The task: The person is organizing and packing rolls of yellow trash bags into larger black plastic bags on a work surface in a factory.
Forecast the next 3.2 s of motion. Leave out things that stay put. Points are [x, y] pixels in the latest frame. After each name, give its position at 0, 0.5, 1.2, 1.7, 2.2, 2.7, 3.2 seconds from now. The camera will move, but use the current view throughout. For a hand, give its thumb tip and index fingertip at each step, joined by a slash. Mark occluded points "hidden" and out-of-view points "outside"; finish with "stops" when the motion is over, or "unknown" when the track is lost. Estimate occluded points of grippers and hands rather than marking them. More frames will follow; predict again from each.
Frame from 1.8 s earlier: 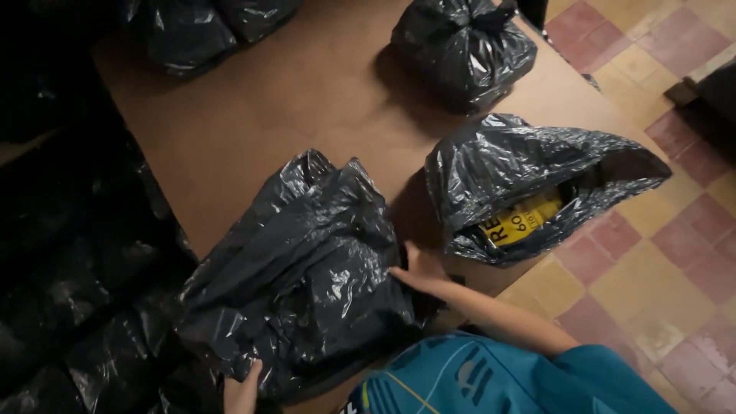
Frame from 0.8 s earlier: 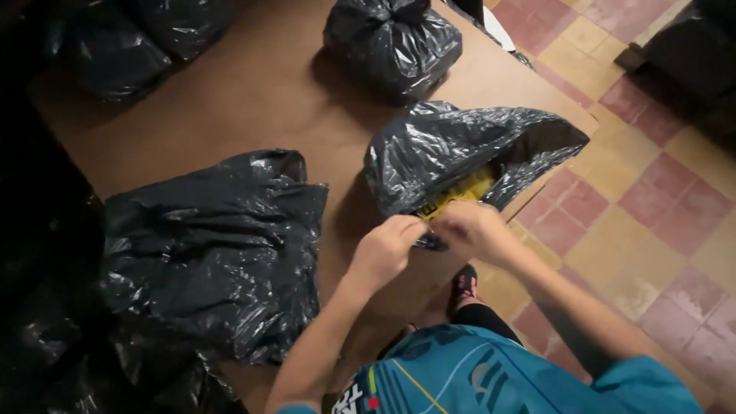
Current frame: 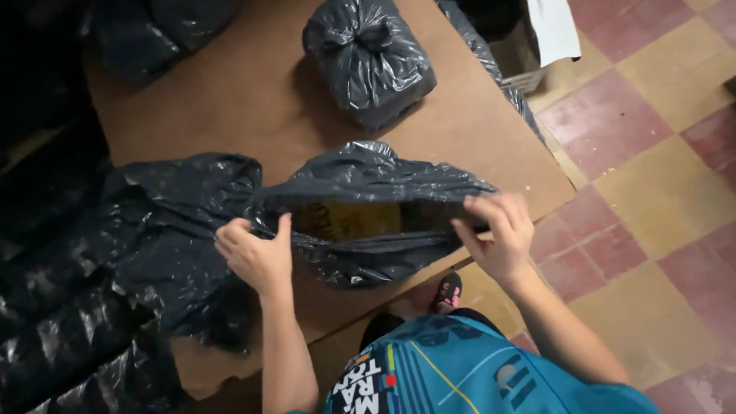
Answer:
black plastic packing bag: [368, 216] [345, 226] [259, 220] [245, 223] stops
black plastic packing bag: [368, 60] [368, 60] [368, 60] [368, 60] [362, 65] [426, 159] [427, 177]
stack of yellow trash bag packs: [351, 219] [344, 223] [289, 229] [256, 217] stops
left hand: [290, 221]/[246, 225] [232, 231]/[235, 237] [139, 242]/[153, 220] [147, 321]/[160, 327] [251, 365]/[260, 373] [346, 279]/[344, 295] [430, 204]/[426, 197]
right hand: [453, 220]/[464, 199] [424, 194]/[422, 193] [296, 121]/[288, 123] [318, 103]/[318, 95] [355, 72]/[351, 53] [416, 165]/[411, 145] [476, 191]/[470, 174]

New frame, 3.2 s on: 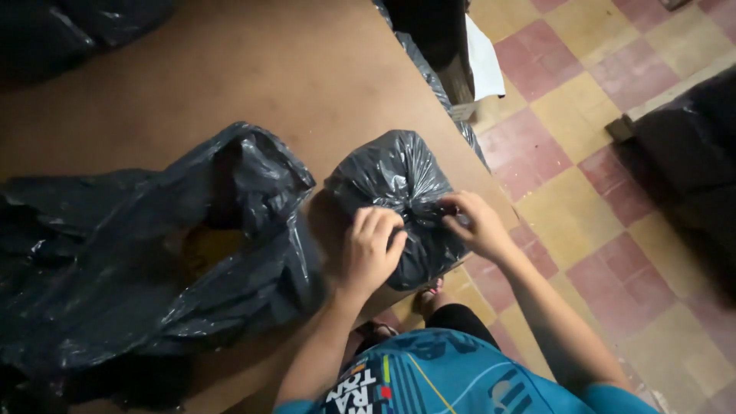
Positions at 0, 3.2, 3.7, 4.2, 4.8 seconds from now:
black plastic packing bag: [397, 205] [422, 170] [404, 182] [407, 203] [406, 209]
right hand: [443, 219]/[437, 202] [414, 195]/[416, 194] [408, 207]/[402, 200] [407, 203]/[404, 196] [417, 209]/[412, 200]

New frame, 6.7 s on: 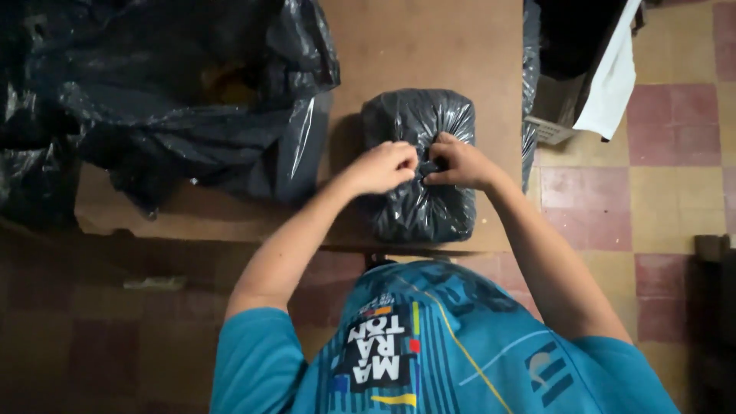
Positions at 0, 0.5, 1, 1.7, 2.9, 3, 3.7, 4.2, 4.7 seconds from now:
black plastic packing bag: [219, 103] [219, 103] [219, 103] [219, 103] [219, 103] [219, 103] [254, 83] [281, 131] [286, 135]
stack of yellow trash bag packs: [230, 83] [230, 83] [230, 83] [230, 83] [230, 83] [230, 83] [230, 83] [230, 83] [217, 138]
left hand: [413, 174]/[408, 170] [419, 169]/[410, 172] [395, 169]/[412, 176] [374, 146]/[357, 158] [367, 201]/[362, 202] [383, 182]/[379, 154] [270, 151]/[261, 152] [208, 202]/[207, 195] [180, 158]/[193, 153]
right hand: [429, 183]/[432, 164] [426, 184]/[431, 163] [425, 188]/[431, 163] [479, 174]/[484, 165] [483, 226]/[475, 201] [471, 180]/[450, 135] [268, 161]/[240, 141] [302, 164]/[312, 156] [251, 97]/[254, 64]

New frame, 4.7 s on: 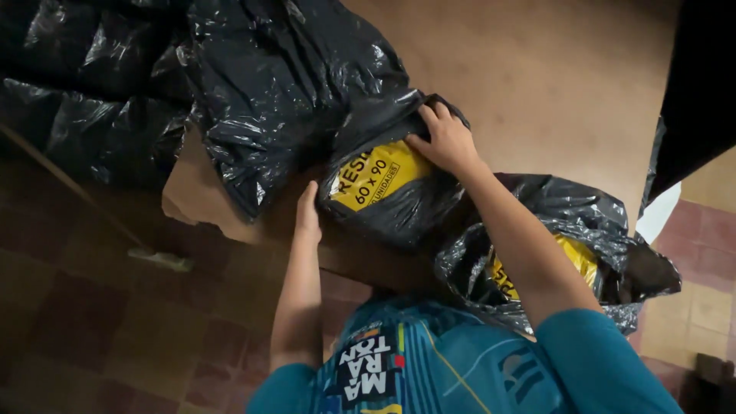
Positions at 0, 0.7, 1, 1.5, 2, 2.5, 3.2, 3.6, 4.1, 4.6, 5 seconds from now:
black plastic packing bag: [397, 173] [421, 180] [414, 166] [418, 169] [420, 178] [411, 176] [406, 176] [394, 178] [405, 180] [410, 176] [427, 180]
stack of yellow trash bag packs: [377, 176] [415, 151] [393, 152] [387, 169] [399, 172] [388, 176] [393, 172] [386, 169] [389, 172] [400, 167] [393, 180]
left hand: [320, 179]/[325, 174] [328, 107]/[339, 117] [381, 200]/[371, 185] [375, 241]/[368, 241] [370, 238]/[371, 234] [361, 236]/[363, 243] [376, 247]/[372, 229] [382, 255]/[372, 238] [374, 246]/[375, 225] [365, 226]/[368, 201] [375, 174]/[353, 181]
right hand: [406, 139]/[418, 109] [489, 146]/[498, 149] [438, 162]/[441, 144] [365, 226]/[361, 211] [380, 218]/[370, 208] [360, 208]/[358, 210] [371, 220]/[364, 215] [383, 204]/[375, 206] [386, 214]/[378, 213] [404, 210]/[398, 216] [387, 246]/[385, 247]

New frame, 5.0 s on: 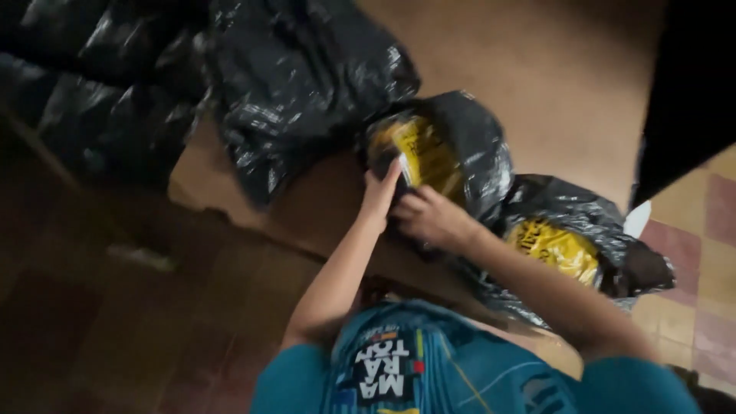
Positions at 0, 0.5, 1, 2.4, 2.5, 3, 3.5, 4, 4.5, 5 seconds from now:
black plastic packing bag: [454, 161] [467, 142] [441, 143] [428, 183] stops
black plastic packing bag: [563, 247] [563, 247] [563, 247] [563, 247] [563, 247] [563, 247] [580, 218] [528, 186] [523, 204] [525, 216]
stack of yellow trash bag packs: [420, 161] [430, 161] [406, 180] [317, 284] [359, 270] [663, 366] [606, 338] [632, 308] [656, 306] [701, 317]
left hand: [400, 156]/[371, 168] [419, 126]/[375, 124] [390, 153]/[338, 139] [254, 323]/[270, 310] [290, 287]/[296, 270] [613, 298]/[595, 241] [645, 197]/[627, 217] [504, 203]/[501, 188] [473, 314]/[464, 315] [632, 390]/[673, 383]
right hand: [405, 229]/[404, 230] [457, 161]/[478, 157] [437, 161]/[454, 179] [371, 320]/[385, 263] [439, 338]/[435, 256] [603, 370]/[609, 359] [581, 372]/[571, 366] [607, 342]/[589, 337] [598, 311]/[597, 314] [559, 297]/[551, 283]

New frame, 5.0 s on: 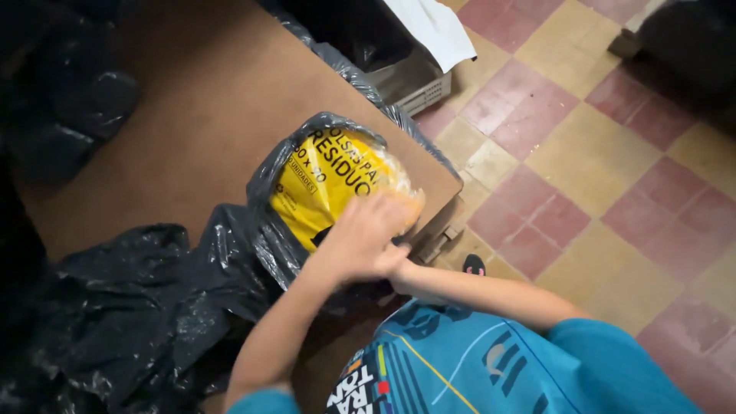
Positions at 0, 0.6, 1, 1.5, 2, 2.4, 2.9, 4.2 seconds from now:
black plastic packing bag: [299, 207] [338, 205] [315, 192] [268, 184] [296, 179] [303, 179] [304, 183] [333, 181]
stack of yellow trash bag packs: [336, 190] [321, 196] [295, 191] [279, 197] [301, 182] [309, 173] [307, 174] [350, 186]
left hand: [406, 250]/[414, 215] [402, 200]/[397, 196] [360, 167]/[357, 162] [194, 103]/[204, 114] [246, 148]/[188, 150] [205, 177]/[214, 179] [288, 272]/[288, 273] [346, 147]/[349, 149]
right hand: [339, 242]/[344, 227] [420, 220]/[422, 222] [371, 220]/[370, 212] [317, 216]/[327, 218] [315, 173]/[345, 161] [294, 154]/[305, 118] [387, 169]/[355, 170] [426, 142]/[408, 141]

